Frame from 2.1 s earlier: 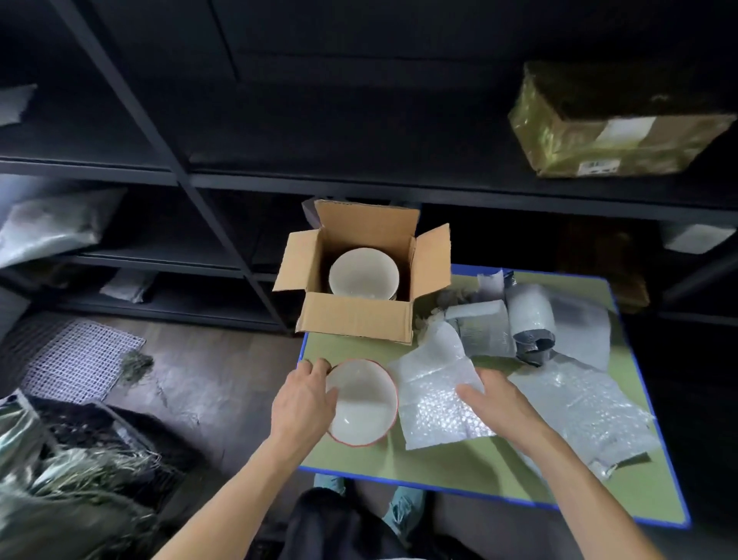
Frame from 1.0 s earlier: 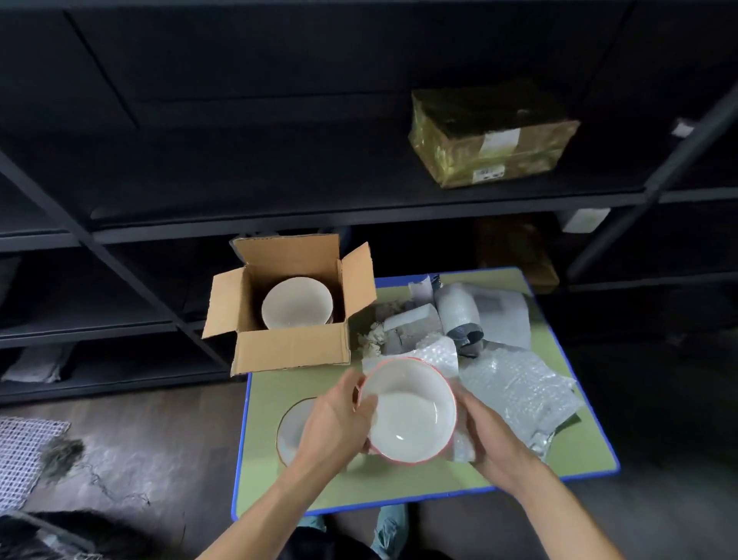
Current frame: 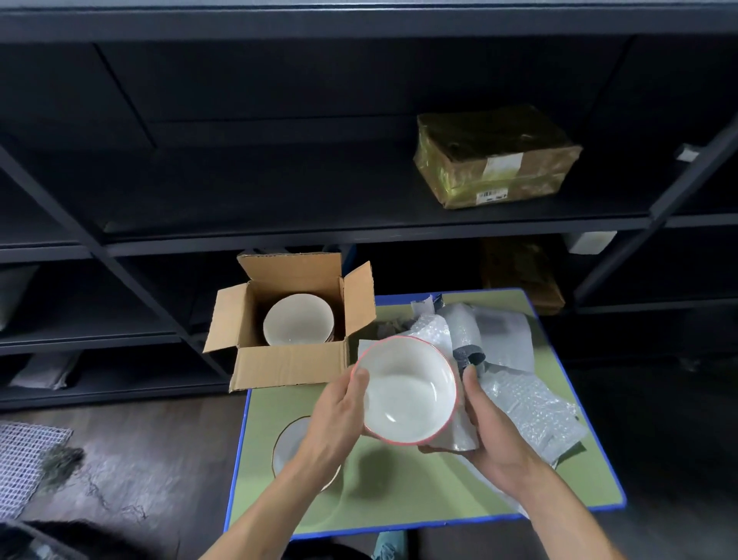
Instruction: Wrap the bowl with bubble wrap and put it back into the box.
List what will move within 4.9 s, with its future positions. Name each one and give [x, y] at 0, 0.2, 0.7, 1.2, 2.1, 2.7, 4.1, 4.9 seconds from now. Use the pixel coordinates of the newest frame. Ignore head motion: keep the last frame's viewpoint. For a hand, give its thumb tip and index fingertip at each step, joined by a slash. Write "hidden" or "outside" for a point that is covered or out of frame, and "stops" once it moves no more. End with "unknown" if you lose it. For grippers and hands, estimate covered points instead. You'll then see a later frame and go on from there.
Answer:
white bowl with red rim: [406, 390] [402, 384] [406, 392] [340, 365] [297, 311] stops
bubble wrap sheet: [452, 421] [442, 428] [435, 445] [345, 419] [271, 341] hidden hidden hidden
left hand: [359, 365]/[387, 365] [355, 354]/[381, 359] [361, 359]/[387, 366] [294, 344]/[310, 321] [258, 288]/[265, 298] [255, 299]/[265, 303] [250, 310]/[247, 313] [244, 313]/[249, 304]
right hand: [461, 368]/[421, 373] [434, 397]/[414, 385] [440, 391]/[410, 391] [381, 334]/[359, 358] [327, 302]/[322, 308] [323, 326]/[332, 288] [258, 339]/[306, 316] [260, 340]/[308, 311]

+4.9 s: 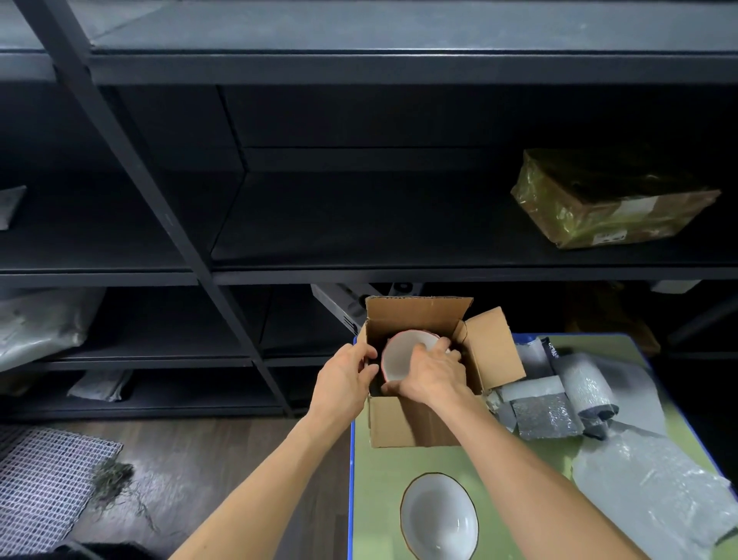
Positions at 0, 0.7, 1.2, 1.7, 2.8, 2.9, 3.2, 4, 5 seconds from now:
white bowl with thin brown rim: [439, 518] [439, 518] [439, 518] [439, 518] [439, 518] [439, 518] [452, 526] [473, 508] [599, 515]
bubble wrap sheet: [654, 491] [654, 491] [654, 491] [654, 491] [611, 474] [593, 474] [540, 486] [533, 503] outside
left hand: [374, 359]/[376, 348] [431, 405]/[433, 411] [560, 475]/[555, 474] [609, 495]/[582, 474] [566, 488]/[579, 483] [550, 483]/[551, 477] [465, 478]/[459, 457] [441, 484]/[440, 468] [567, 490]/[533, 471]
right hand: [381, 385]/[423, 353] [468, 424]/[459, 410] [575, 480]/[564, 464] outside/[682, 537] [667, 504]/[683, 513] [653, 503]/[656, 504] [596, 502]/[593, 500] [574, 510]/[566, 504] [636, 515]/[606, 493]

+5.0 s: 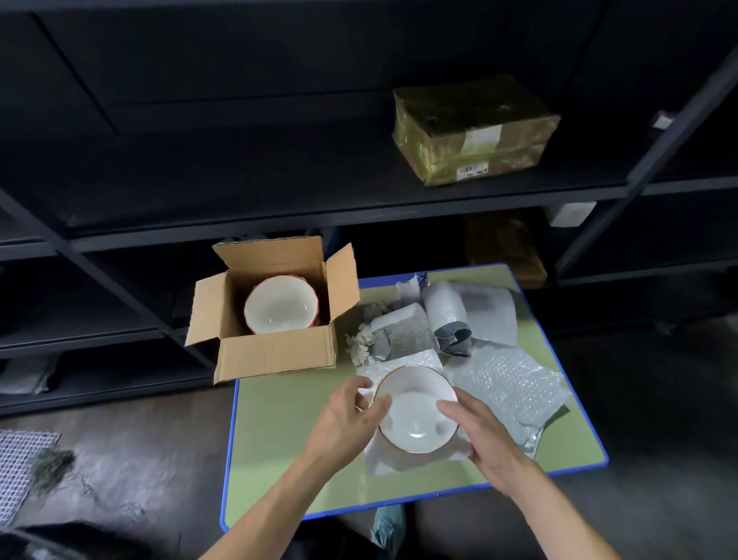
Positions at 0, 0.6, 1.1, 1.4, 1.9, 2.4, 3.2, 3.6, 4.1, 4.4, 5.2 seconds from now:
white bowl with thin brown rim: [416, 410] [410, 406] [366, 364] [304, 337] [276, 301] [288, 303] [284, 308] [284, 307] [278, 301] stops
bubble wrap sheet: [409, 456] [401, 454] [366, 415] [304, 385] [272, 340] [285, 269] [295, 276] stops
left hand: [388, 394]/[372, 384] [383, 391]/[391, 391] [330, 353]/[348, 343] [255, 326]/[246, 348] [231, 284]/[248, 285] [240, 288]/[250, 293] [247, 295]/[259, 295] [250, 292]/[252, 289] [247, 294]/[246, 292] [227, 299]/[228, 301] [230, 301]/[228, 303]
right hand: [437, 403]/[421, 391] [432, 391]/[424, 404] [392, 339]/[395, 372] [320, 324]/[318, 333] [296, 296]/[289, 286] [310, 298]/[306, 295] [313, 306]/[308, 276] [317, 302]/[308, 283] [259, 311]/[286, 296] [244, 310]/[279, 299] [252, 313]/[279, 292]

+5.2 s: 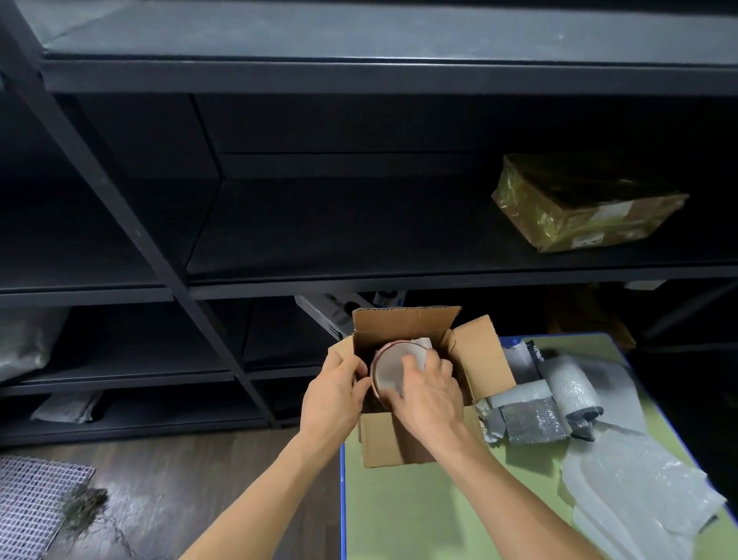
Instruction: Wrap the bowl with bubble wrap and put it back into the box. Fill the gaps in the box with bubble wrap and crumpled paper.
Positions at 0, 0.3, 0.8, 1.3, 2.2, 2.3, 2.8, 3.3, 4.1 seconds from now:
bubble wrap sheet: [642, 485] [642, 485] [642, 485] [642, 485] [648, 507] [655, 511] [678, 506] [642, 471] [497, 371]
left hand: [368, 371]/[365, 373] [379, 390]/[379, 392] [454, 449]/[455, 446] [578, 506]/[569, 488] [605, 472]/[612, 473] [612, 475]/[623, 472] [624, 485]/[623, 447] [595, 444]/[606, 437] [437, 389]/[434, 383]
right hand: [385, 383]/[408, 360] [418, 408]/[428, 391] [500, 475]/[496, 442] [629, 538]/[628, 509] [713, 521]/[714, 519] [718, 526]/[716, 524] outside [689, 471]/[683, 476] [549, 353]/[525, 360]

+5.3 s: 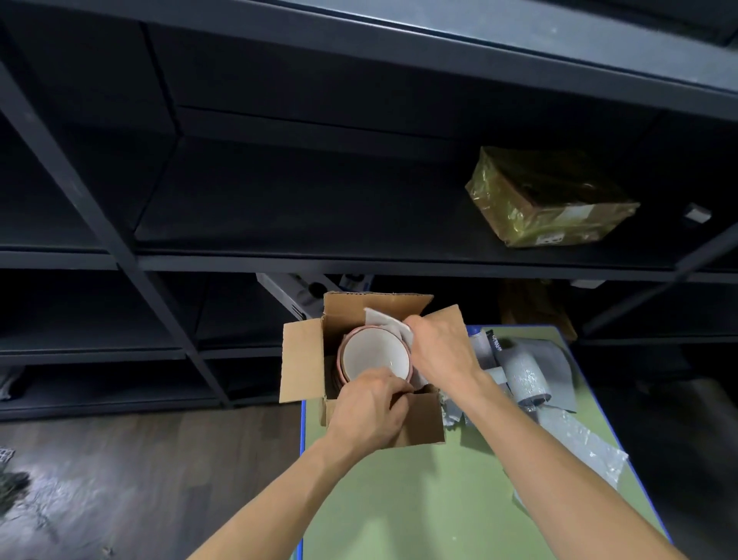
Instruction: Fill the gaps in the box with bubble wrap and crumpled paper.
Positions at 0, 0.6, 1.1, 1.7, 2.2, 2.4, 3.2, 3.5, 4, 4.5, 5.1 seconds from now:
bubble wrap sheet: [394, 327] [401, 335] [409, 346] [387, 327] [393, 329] [400, 335] stops
bubble wrap sheet: [582, 448] [582, 448] [582, 448] [582, 448] [582, 448] [582, 448] [582, 448] [582, 448] [582, 448] [568, 475] [586, 450]
left hand: [407, 389]/[412, 388] [351, 359]/[355, 335] [352, 347]/[354, 333] [344, 349]/[353, 330] [345, 349]/[351, 333] [347, 346]/[350, 336] [429, 373]/[420, 381] [502, 422]/[493, 432] [545, 473]/[534, 457] [537, 465]/[535, 457] [566, 443]/[563, 433]
right hand: [418, 338]/[412, 338] [422, 339]/[416, 336] [424, 337]/[424, 345] [410, 343]/[402, 328] [415, 347]/[407, 339] [418, 347]/[413, 347] [503, 392]/[493, 389] [530, 431]/[521, 422] [601, 506]/[600, 494] [605, 511]/[600, 487] [633, 474]/[623, 471]

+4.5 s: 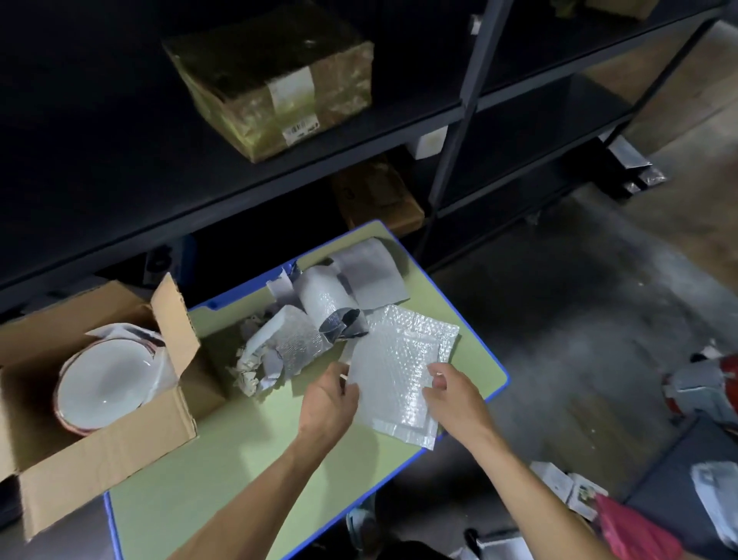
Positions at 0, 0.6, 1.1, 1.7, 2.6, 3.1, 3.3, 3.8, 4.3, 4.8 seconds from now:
bubble wrap sheet: [398, 372] [370, 356] [222, 362] [206, 339] [142, 344] [143, 354] [140, 362] [122, 342] [128, 347] [141, 368]
left hand: [352, 385]/[352, 377] [325, 370]/[322, 360] [157, 351]/[167, 365] [120, 373]/[115, 375] [136, 362]/[133, 379] [122, 381]/[124, 375] [120, 384]/[125, 370] [93, 403]/[107, 401] [117, 405]/[130, 398] [105, 407]/[125, 404]
right hand: [428, 390]/[427, 367] [405, 362]/[404, 361] [255, 327]/[250, 308] [210, 326]/[207, 316] [138, 324]/[135, 334] [137, 342]/[135, 331] [140, 365]/[128, 346] [127, 357]/[123, 339] [140, 376]/[143, 372] [154, 366]/[151, 356]

